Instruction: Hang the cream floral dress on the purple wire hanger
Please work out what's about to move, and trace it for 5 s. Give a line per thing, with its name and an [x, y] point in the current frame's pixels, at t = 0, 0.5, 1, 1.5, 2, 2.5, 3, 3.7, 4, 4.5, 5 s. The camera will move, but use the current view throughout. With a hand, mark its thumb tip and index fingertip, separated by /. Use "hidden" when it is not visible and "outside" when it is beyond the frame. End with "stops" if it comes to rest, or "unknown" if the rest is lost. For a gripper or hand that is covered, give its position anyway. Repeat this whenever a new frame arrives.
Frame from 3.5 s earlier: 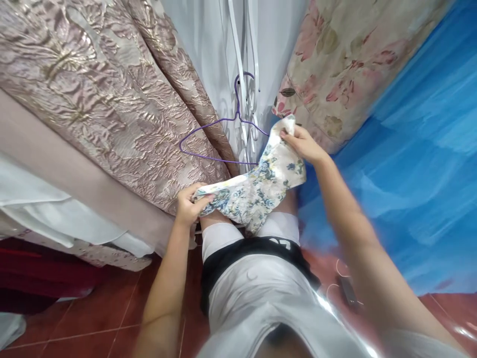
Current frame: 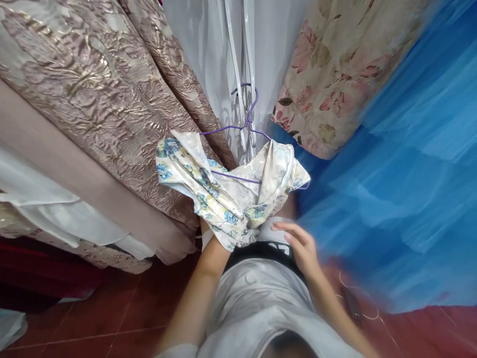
cream dress with blue flowers: [234, 201] [233, 198] [243, 191] [249, 185] [249, 187] [245, 181] [250, 181] [249, 186] [250, 186] [270, 183] [280, 188]
right hand: [283, 235]/[277, 228] [250, 207]/[245, 188] [248, 208]/[250, 206] [251, 204]/[253, 210] [253, 193]/[256, 201] [251, 150]/[251, 159] [252, 147]/[254, 155] [253, 198]/[258, 205] [255, 200]/[260, 208] [246, 221]/[243, 214] [261, 232]/[255, 232]

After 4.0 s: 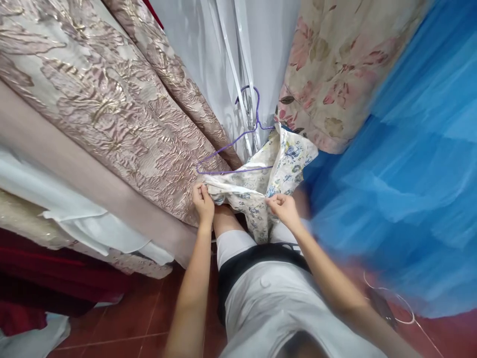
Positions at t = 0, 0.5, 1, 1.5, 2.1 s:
cream dress with blue flowers: [259, 187] [279, 182] [290, 186] [286, 224] [256, 197]
left hand: [204, 187]/[207, 187] [270, 183]/[273, 184] [299, 191]/[305, 189] [265, 209]/[260, 217] [209, 173]/[213, 175]
right hand: [266, 200]/[271, 208] [258, 222]/[254, 215] [275, 232]/[268, 232] [318, 213]/[316, 211] [288, 178]/[284, 161]

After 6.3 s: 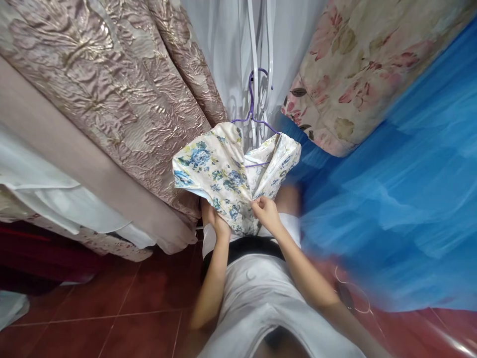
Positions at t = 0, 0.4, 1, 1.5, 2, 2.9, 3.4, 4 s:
cream dress with blue flowers: [238, 179] [242, 176] [243, 175] [248, 180] [244, 178] [264, 219] [285, 194] [253, 178]
left hand: [208, 205]/[208, 201] [254, 205]/[255, 202] [257, 215]/[257, 218] [258, 139]/[256, 141] [172, 128]/[175, 134] [267, 201]/[272, 207] [245, 205]/[238, 206] [184, 161]/[190, 157]
right hand: [251, 202]/[254, 208] [252, 205]/[254, 211] [254, 132]/[255, 145] [253, 142]/[256, 154] [245, 196]/[251, 204] unknown

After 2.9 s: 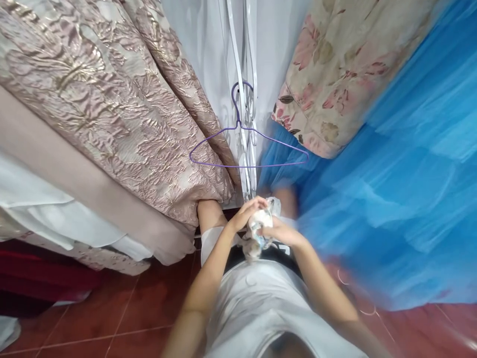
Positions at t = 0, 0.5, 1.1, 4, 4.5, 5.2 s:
cream dress with blue flowers: [259, 225] [279, 199] [247, 184] hidden hidden [246, 189]
left hand: [262, 206]/[267, 212] [241, 211]/[234, 213] [179, 171]/[185, 167] unknown

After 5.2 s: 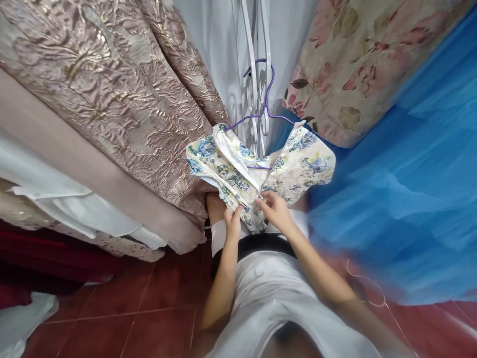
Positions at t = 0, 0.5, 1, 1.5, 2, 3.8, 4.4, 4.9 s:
cream dress with blue flowers: [255, 181] [260, 177] [263, 178] [261, 173] [263, 168] [272, 174] [289, 166] [286, 173]
left hand: [241, 203]/[238, 197] [253, 212]/[249, 204] [265, 213]/[265, 215] [278, 219]/[276, 223] [273, 219]/[273, 220] [217, 169]/[220, 173] [281, 193]/[285, 193] [278, 195]/[280, 196]
right hand: [258, 200]/[259, 199] [264, 208]/[268, 214] [266, 212]/[268, 216] [272, 167]/[274, 174] [273, 138]/[273, 146] [278, 196]/[279, 202] [271, 202]/[275, 176] [290, 181]/[292, 170]

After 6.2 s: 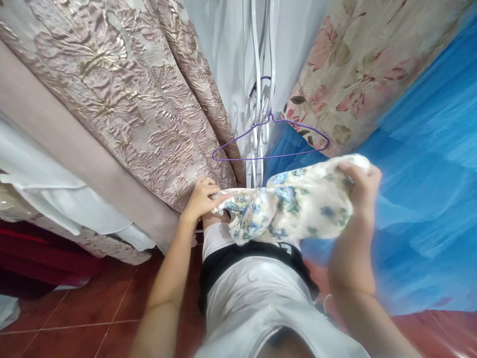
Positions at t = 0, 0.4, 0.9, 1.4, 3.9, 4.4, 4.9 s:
cream dress with blue flowers: [287, 205] [250, 191] [258, 200] [256, 202] hidden hidden [237, 183]
purple wire hanger: [270, 133] [270, 133] [273, 138] [272, 138] hidden hidden [249, 137]
left hand: [229, 197]/[218, 201] [202, 156]/[199, 164] [230, 129]/[228, 135] [228, 144]/[226, 154] unknown
right hand: [332, 167]/[335, 173] [285, 160]/[283, 166] [283, 172]/[288, 181] [278, 173]/[282, 182] [274, 205]/[271, 195] [272, 223]/[268, 224] [252, 214]/[255, 207]

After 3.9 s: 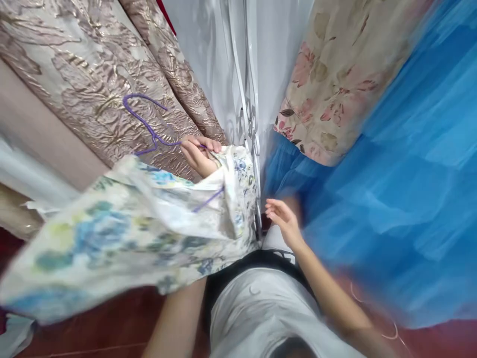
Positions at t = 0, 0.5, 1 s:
right hand: [269, 215]/[267, 204] [271, 233]/[268, 234] [252, 225]/[255, 217]

